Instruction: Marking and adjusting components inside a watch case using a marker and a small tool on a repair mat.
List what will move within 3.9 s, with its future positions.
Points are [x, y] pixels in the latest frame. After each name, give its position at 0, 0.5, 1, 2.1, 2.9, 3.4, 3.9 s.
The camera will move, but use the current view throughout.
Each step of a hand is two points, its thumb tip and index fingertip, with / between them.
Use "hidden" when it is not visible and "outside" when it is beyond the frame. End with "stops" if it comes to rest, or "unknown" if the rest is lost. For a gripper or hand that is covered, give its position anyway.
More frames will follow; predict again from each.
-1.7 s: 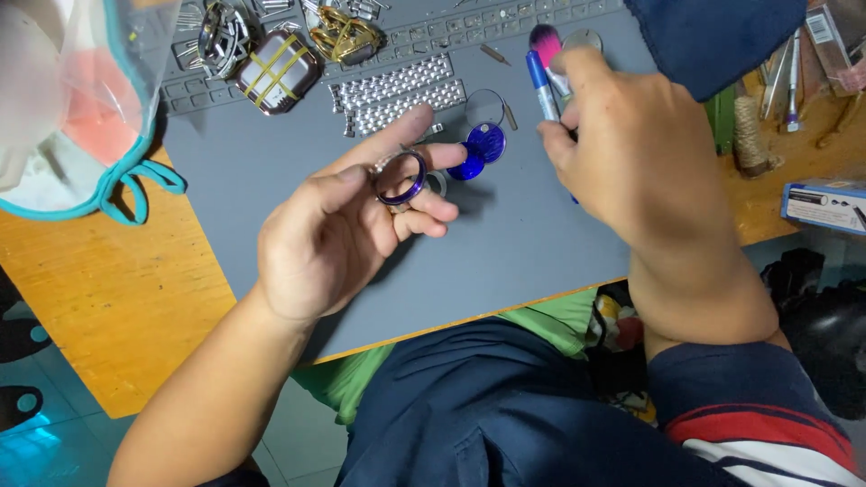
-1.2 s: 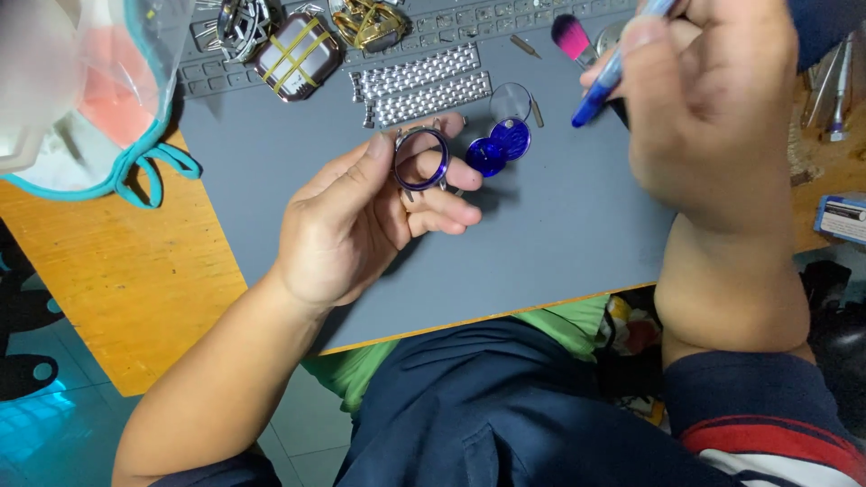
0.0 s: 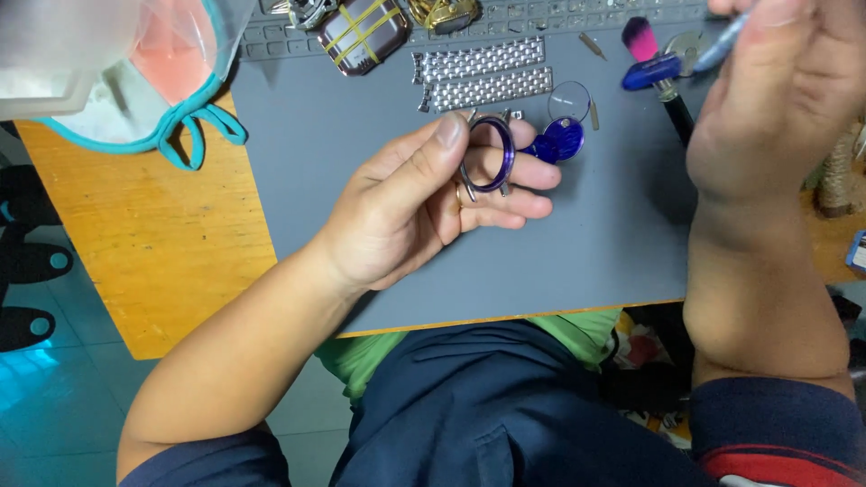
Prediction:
silver watch case with blue-inked rim: [487, 154] [505, 158] [509, 174] [513, 188] [506, 181] [507, 185] [507, 188]
blue and silver marker: [731, 38] [707, 201] [676, 236] [630, 240] [629, 237] [615, 249] [609, 261]
left hand: [454, 129]/[527, 137] [469, 134]/[524, 139] [481, 165]/[533, 149] [485, 169]/[536, 166] [481, 158]/[540, 160] stops
right hand: outside/[742, 17] [654, 217]/[671, 161] [599, 238]/[615, 193] [560, 235]/[569, 199] [564, 228]/[563, 198] [556, 240]/[555, 209] [549, 249]/[545, 222]

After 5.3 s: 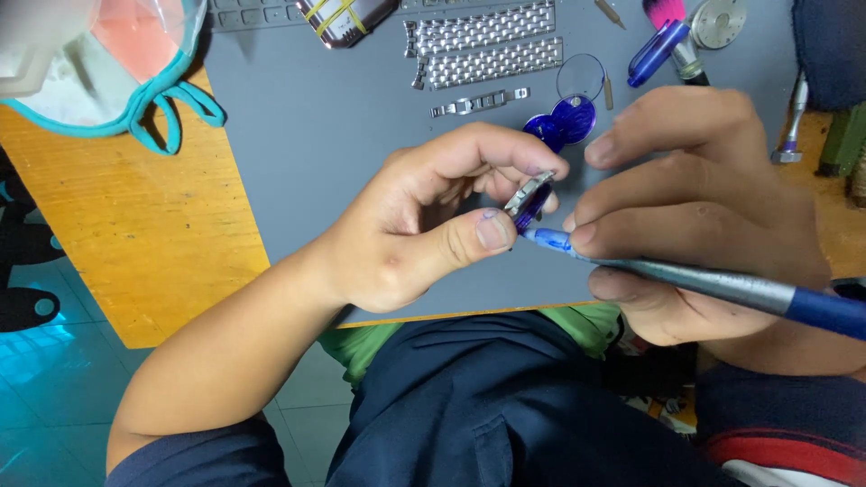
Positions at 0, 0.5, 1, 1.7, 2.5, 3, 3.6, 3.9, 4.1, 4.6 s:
silver watch case with blue-inked rim: [529, 202] [523, 173] [516, 181] [510, 185] [504, 182] [523, 186] [513, 205] stops
blue and silver marker: [710, 281] [691, 271] [690, 267] [683, 259] [634, 258] [733, 236] [722, 253] [708, 255] [703, 265] [691, 278]
left hand: [507, 225]/[551, 170] [510, 199]/[535, 143] [497, 170]/[536, 155] [488, 153]/[532, 175] [476, 136]/[507, 199] [480, 186]/[540, 140] [482, 171]/[539, 188] [486, 168]/[519, 219] [489, 170]/[523, 211] [490, 173]/[525, 199]
right hand: [598, 287]/[582, 238] [582, 248]/[588, 188] [574, 261]/[582, 188] [573, 251]/[580, 187] [558, 233]/[555, 193] [660, 232]/[670, 189] [612, 248]/[653, 204] [607, 260]/[626, 209] [596, 264]/[618, 211] [577, 251]/[596, 212]

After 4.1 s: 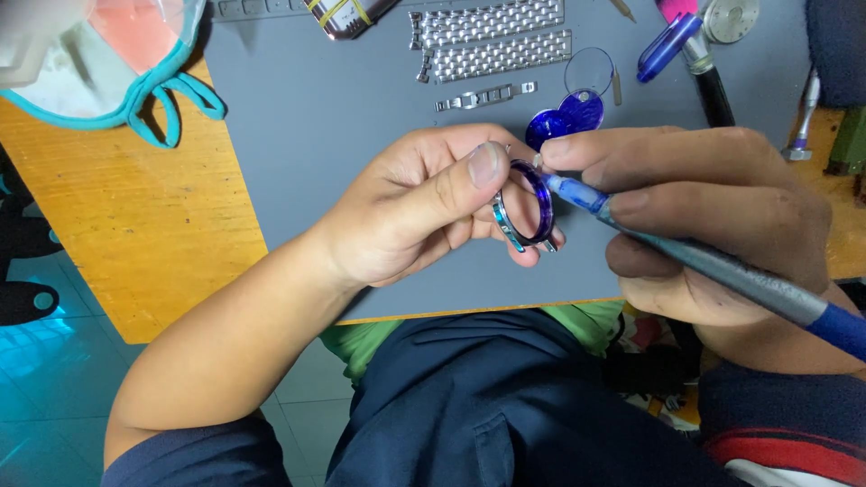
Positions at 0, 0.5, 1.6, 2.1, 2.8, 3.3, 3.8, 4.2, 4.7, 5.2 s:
silver watch case with blue-inked rim: [524, 203] [525, 203] [530, 206] [533, 212] [533, 213] [534, 212] [534, 210] [535, 207] [536, 198] [539, 191]
blue and silver marker: [717, 264] [705, 277] [706, 275] [711, 274] stops
left hand: [497, 164]/[531, 207] [499, 167]/[533, 194] [508, 179]/[537, 190] [516, 188]/[535, 195] [518, 196]/[541, 190] [519, 202]/[541, 186] [522, 205]/[536, 186] [525, 211]/[537, 179] [528, 219]/[534, 177] [533, 231]/[544, 169]
right hand: [606, 261]/[630, 208] [586, 249]/[607, 209] [587, 255]/[613, 212] [604, 272]/[616, 216] [609, 262]/[615, 227] [614, 266]/[614, 228] [609, 266]/[609, 236] [609, 267]/[610, 237] [614, 261]/[607, 231] [620, 260]/[614, 226]

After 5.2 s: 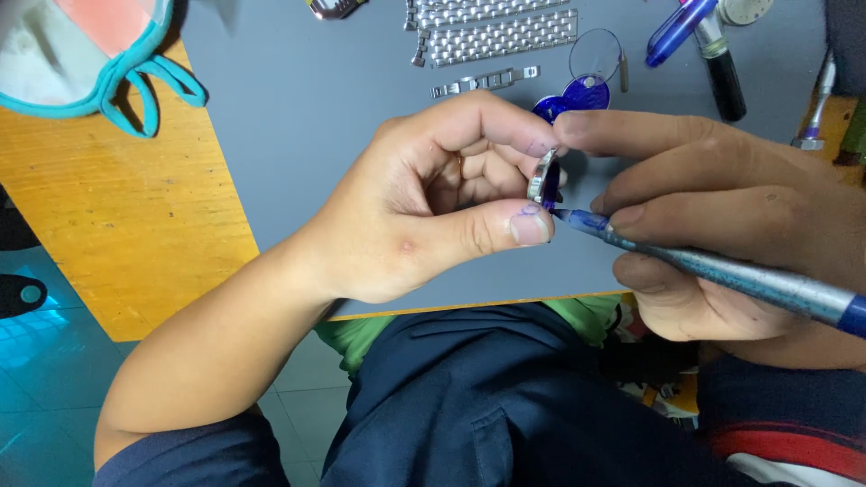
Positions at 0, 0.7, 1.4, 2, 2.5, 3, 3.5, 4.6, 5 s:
silver watch case with blue-inked rim: [545, 184] [547, 184] [550, 188] [556, 200] [491, 181] [504, 207] [513, 220] [513, 211] [514, 207]
blue and silver marker: [731, 272] [733, 265] [739, 259] [835, 242] [829, 322] [662, 321] [652, 329] [652, 308] [646, 310]
left hand: [539, 227]/[551, 161] [542, 224]/[557, 152] [538, 222]/[559, 150] [539, 227]/[563, 162] [454, 118]/[569, 135] [480, 144]/[580, 172] [489, 158]/[578, 190] [486, 150]/[573, 178] [485, 149]/[571, 175]
right hand: [631, 259]/[625, 222] [645, 262]/[636, 224] [665, 260]/[654, 239] [689, 268]/[654, 222] [725, 302]/[744, 238] [578, 291]/[595, 270] [572, 298]/[579, 272] [567, 270]/[582, 248] [565, 279]/[573, 252]

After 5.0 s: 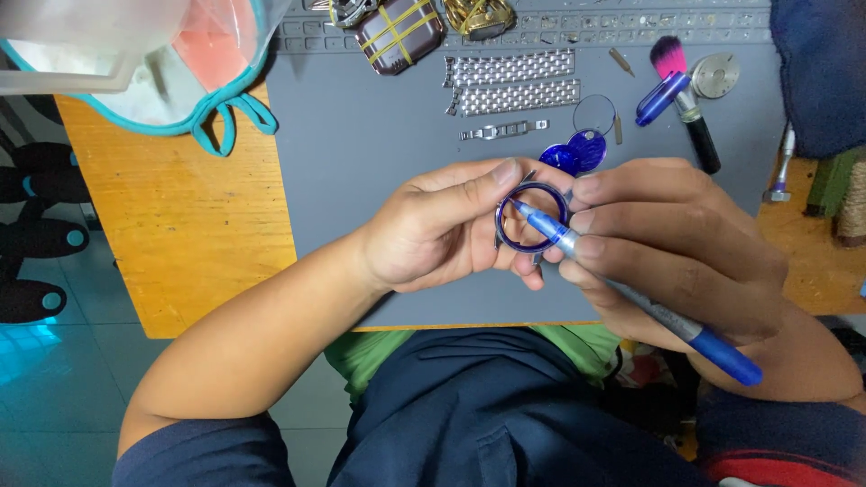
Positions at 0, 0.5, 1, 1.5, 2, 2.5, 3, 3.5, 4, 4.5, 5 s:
silver watch case with blue-inked rim: [532, 216] [532, 208] [532, 205] [534, 204] [535, 203] [537, 203] [539, 201] [538, 197] [539, 201] stops
blue and silver marker: [637, 291] [647, 279] [643, 279] [644, 278] [647, 278] [644, 275] [665, 276] [713, 251] [705, 262] [681, 263] [669, 270]
left hand: [512, 168]/[578, 194] [507, 162]/[573, 181] [506, 162]/[566, 176] [508, 163]/[565, 181] [507, 162]/[565, 179] [507, 163]/[563, 176] [509, 163]/[562, 176] [513, 162]/[561, 176] stops
right hand: [573, 269]/[580, 244] [584, 260]/[592, 231] [583, 260]/[590, 228] [582, 264]/[590, 227] [584, 267]/[594, 224] [586, 265]/[592, 225] [590, 248]/[610, 221] [613, 267]/[656, 209] [590, 261]/[630, 213] [602, 237]/[623, 214] [598, 245]/[610, 219]

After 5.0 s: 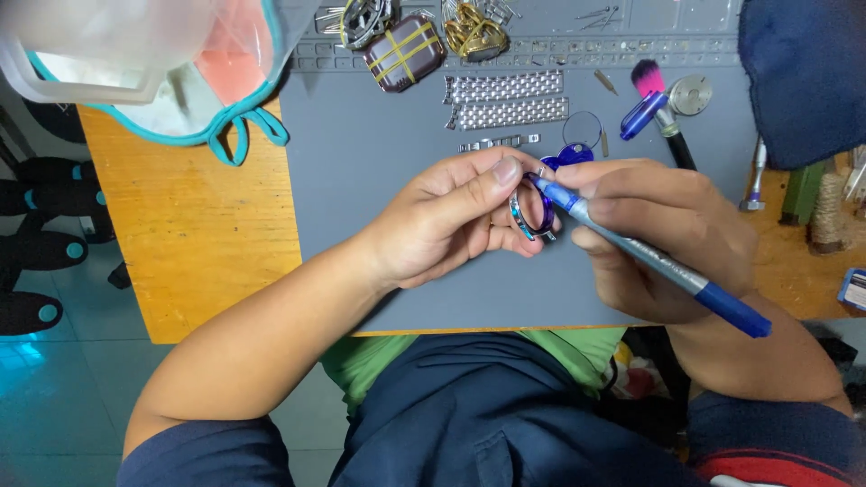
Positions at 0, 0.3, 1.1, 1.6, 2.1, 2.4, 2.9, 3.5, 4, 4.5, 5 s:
silver watch case with blue-inked rim: [532, 206] [527, 204] [539, 209] [548, 209] [550, 208] [551, 208] [551, 207] [549, 209] [548, 211] stops
blue and silver marker: [649, 256] [696, 252] [687, 262] [687, 271] [681, 275] [676, 274] [677, 279] [674, 282] [678, 285] [681, 288] [684, 292]
left hand: [508, 172]/[550, 183] [503, 171]/[549, 176] [501, 197]/[559, 171] [508, 214]/[560, 175] [511, 214]/[559, 168] [515, 214]/[559, 168] [517, 214]/[559, 168] [517, 216]/[558, 170] [517, 213]/[557, 175] [513, 214]/[554, 178] [514, 213]/[555, 182]
right hand: [587, 236]/[596, 213] [623, 233]/[646, 208] [620, 241]/[630, 214] [622, 251]/[639, 219] [620, 253]/[626, 223] [613, 254]/[618, 226] [611, 254]/[619, 228] [607, 264]/[613, 235] [604, 269]/[611, 244] [600, 274]/[607, 245] [604, 280]/[601, 255]

